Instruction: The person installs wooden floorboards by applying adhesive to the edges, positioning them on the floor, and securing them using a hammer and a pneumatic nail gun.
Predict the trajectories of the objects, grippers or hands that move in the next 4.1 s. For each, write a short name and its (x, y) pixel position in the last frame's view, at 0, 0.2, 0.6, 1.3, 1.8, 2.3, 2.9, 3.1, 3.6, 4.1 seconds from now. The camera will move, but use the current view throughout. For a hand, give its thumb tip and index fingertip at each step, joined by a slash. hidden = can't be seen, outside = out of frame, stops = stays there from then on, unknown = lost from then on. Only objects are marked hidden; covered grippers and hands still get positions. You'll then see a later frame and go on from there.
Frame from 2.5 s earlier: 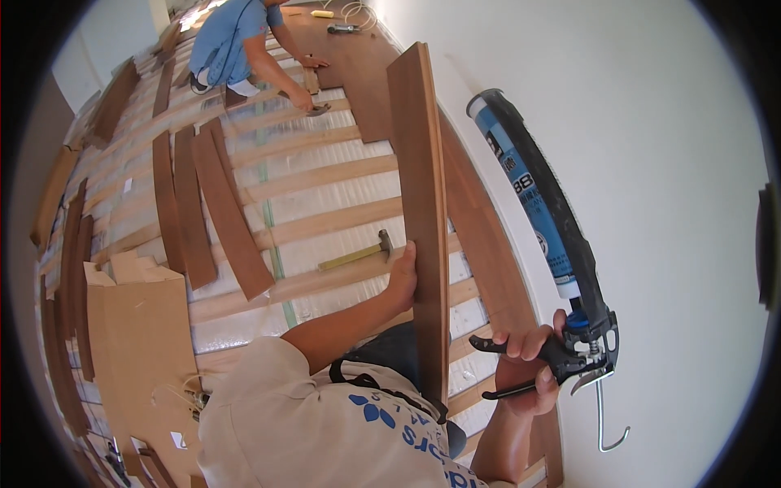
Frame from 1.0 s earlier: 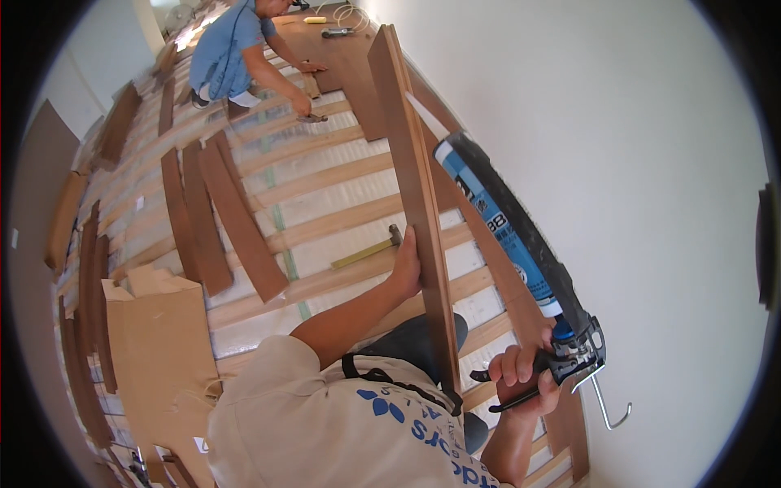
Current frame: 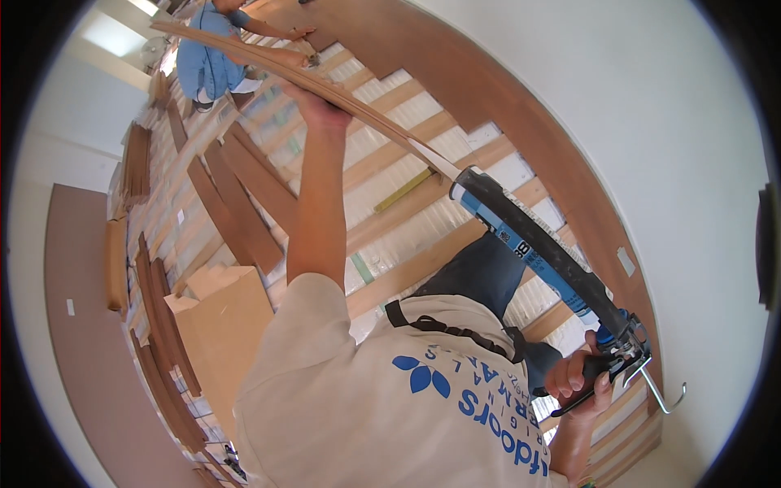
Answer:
brown wooden floorboard: (332, 95) (321, 101) (304, 97) (323, 97) (336, 93) (379, 96) (429, 150) (456, 160) (526, 204) (531, 229)
black caulking gun with blue cartridge: (559, 266) (563, 279) (573, 297) (594, 325) (601, 331) (608, 333) (569, 428) (545, 430) (513, 430) (513, 430)
left hand: (273, 87)/(319, 81) (249, 87)/(292, 80) (255, 70)/(265, 68) (265, 51)/(274, 56) (277, 44)/(293, 52) (310, 75)/(345, 69) (365, 129)/(392, 116) (386, 124)/(415, 116) (488, 170)/(507, 173) (521, 213)/(528, 228)
right hand: (606, 377)/(588, 327) (610, 380)/(589, 335) (608, 384)/(591, 349) (612, 401)/(599, 369) (612, 410)/(605, 376) (632, 424)/(611, 375) (547, 424)/(562, 423) (519, 434)/(529, 434) (567, 370)/(565, 372) (589, 352)/(585, 348)

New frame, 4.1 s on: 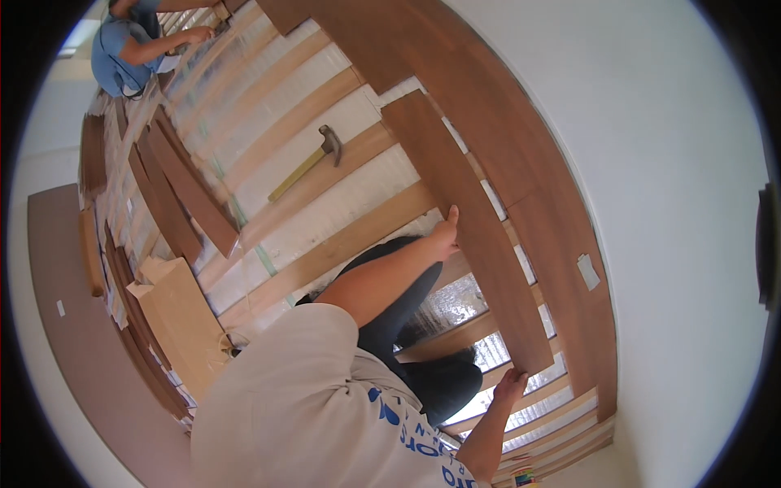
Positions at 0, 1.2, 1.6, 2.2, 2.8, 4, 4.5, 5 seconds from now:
brown wooden floorboard: (478, 229) (477, 184) (471, 186) (494, 224) (494, 224) (490, 229) (487, 218) (489, 211)
claw hammer with yellow-green handle: (306, 165) (306, 165) (306, 165) (317, 161) (464, 282) (494, 322) (470, 308) (485, 308)
left hand: (467, 208)/(478, 224) (427, 137)/(429, 155) (422, 137)/(424, 154) (306, 178)/(300, 162) (413, 278)/(423, 267) (525, 202)/(531, 188) stops
right hand: (531, 380)/(529, 372) (534, 352)/(531, 351) (533, 345)/(531, 349) (505, 340)/(512, 351) (446, 290)/(457, 273) (478, 324)/(488, 313) (460, 300)/(468, 286) (446, 283)/(455, 277)

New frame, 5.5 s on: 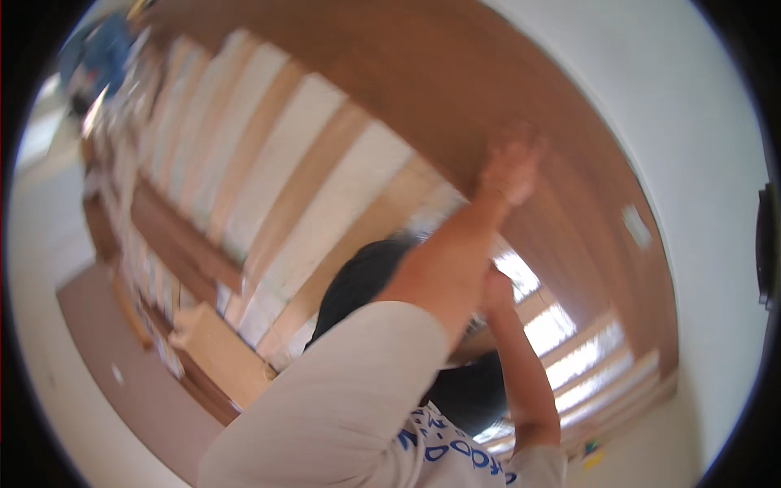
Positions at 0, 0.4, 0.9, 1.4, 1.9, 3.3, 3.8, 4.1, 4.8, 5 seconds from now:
brown wooden floorboard: (503, 189) (508, 202) (505, 207) (495, 179) (441, 147) (510, 201) (513, 206) (516, 207) (518, 207) (503, 196)
claw hammer with yellow-green handle: (559, 329) (589, 346) (592, 331) (586, 355) (415, 212) (553, 365) (543, 355) (546, 334) (552, 326) (547, 331)
left hand: (524, 162)/(531, 139) (510, 147)/(521, 129) (506, 158)/(513, 141) (525, 164)/(529, 142) (394, 79)/(402, 61) (439, 113)/(441, 90) (432, 112)/(443, 92) stops
right hand: (465, 277)/(475, 258) (585, 344)/(576, 348) (584, 326)/(586, 327) (576, 348)/(580, 350) (429, 232)/(430, 208) (545, 366)/(548, 366) (539, 357)/(549, 350) (544, 338)/(550, 325) (546, 329)/(554, 316) (544, 333)/(553, 322)

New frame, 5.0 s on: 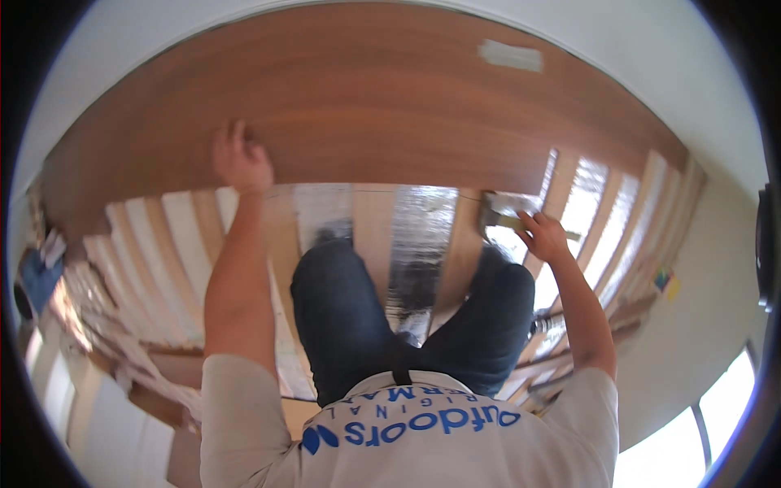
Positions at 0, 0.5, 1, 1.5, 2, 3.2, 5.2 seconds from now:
brown wooden floorboard: (360, 149) (323, 153) (369, 152) (312, 141) (316, 146) (445, 144) (445, 144)
claw hammer with yellow-green handle: (519, 226) (519, 222) (576, 225) (568, 202) (573, 196) (563, 229) (563, 229)
left hand: (250, 145)/(240, 123) (251, 144)/(243, 123) (250, 143)/(243, 120) (262, 139)/(248, 118) (262, 136)/(251, 116) (355, 118)/(356, 95) (528, 169)/(529, 173)
right hand: (518, 230)/(519, 213) (518, 227)/(518, 210) (576, 227)/(568, 236) (565, 197)/(563, 202) (567, 197)/(569, 208) (485, 171)/(494, 170) (482, 146)/(482, 144)

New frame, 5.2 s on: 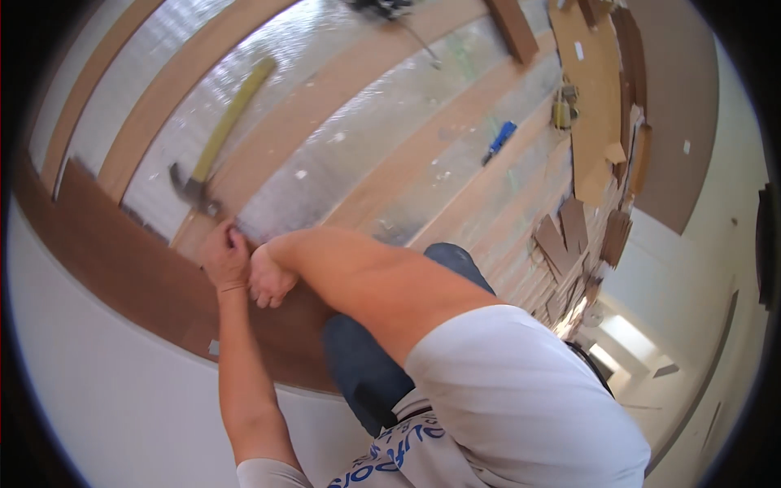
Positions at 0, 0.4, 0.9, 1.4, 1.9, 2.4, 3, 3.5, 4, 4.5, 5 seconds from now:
yellow pneumatic nail gun: (564, 107) (564, 107) (564, 107) (570, 116) (585, 160) (455, 190) (344, 280) (336, 284) (337, 289) (341, 295) (344, 299)
pale yellow air hose: hidden hidden (563, 140) (591, 162) (619, 187) (466, 270) (418, 288) (406, 281) (410, 290) (416, 296) (420, 300)
left hand: (233, 229)/(232, 220) (218, 221)/(216, 210) (197, 236)/(194, 226) (206, 229)/(204, 219) (226, 226)/(225, 216) (228, 230)/(227, 219) (231, 227)/(231, 216) (234, 224)/(234, 213) (233, 225)/(234, 214) (227, 222)/(229, 213) (223, 221)/(224, 212)
right hand: (281, 296)/(279, 295) (439, 236)/(429, 228) (573, 157)/(572, 148) (569, 122)/(567, 112) (588, 171)/(589, 155) (474, 213)/(477, 199) (354, 298)/(340, 279) (337, 309)/(326, 284) (330, 308)/(323, 287) (332, 315)/(327, 289) (335, 321)/(328, 296)

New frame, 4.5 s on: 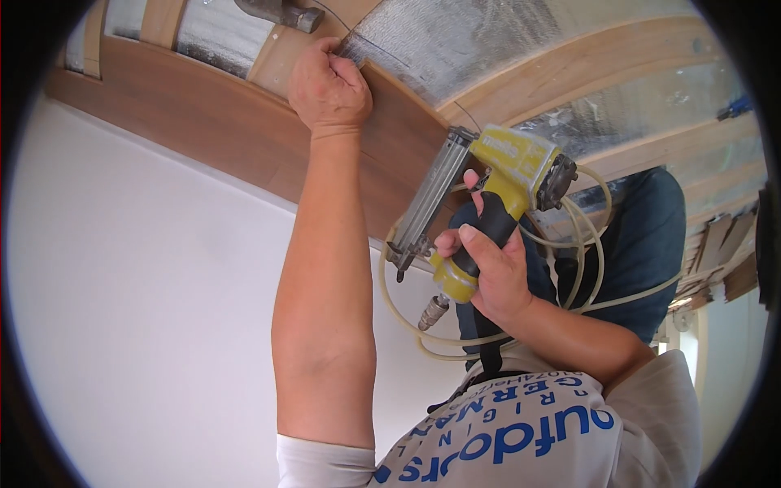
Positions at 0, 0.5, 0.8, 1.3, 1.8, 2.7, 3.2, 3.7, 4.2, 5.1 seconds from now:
yellow pneumatic nail gun: (488, 204) (490, 210) (491, 210) (491, 213) (623, 354) (325, 453) (259, 377) (359, 474) (446, 466) (569, 485)
pale yellow air hose: (586, 262) (587, 269) (587, 269) (584, 272) (497, 346) (645, 434) (683, 398) (672, 380) (658, 419) (587, 414)
left hand: (334, 55)/(337, 42) (326, 54)/(329, 41) (325, 51)/(327, 38) (318, 45)/(321, 31) (315, 46)/(303, 36) (338, 481)/(346, 473) (267, 422)/(274, 410) outside/(390, 487) (472, 486)/(476, 473) (584, 466)/(601, 461)
right hand: (463, 229)/(472, 180) (464, 236)/(471, 190) (463, 239)/(469, 193) (464, 242)/(472, 203) (570, 326)/(586, 316) unknown

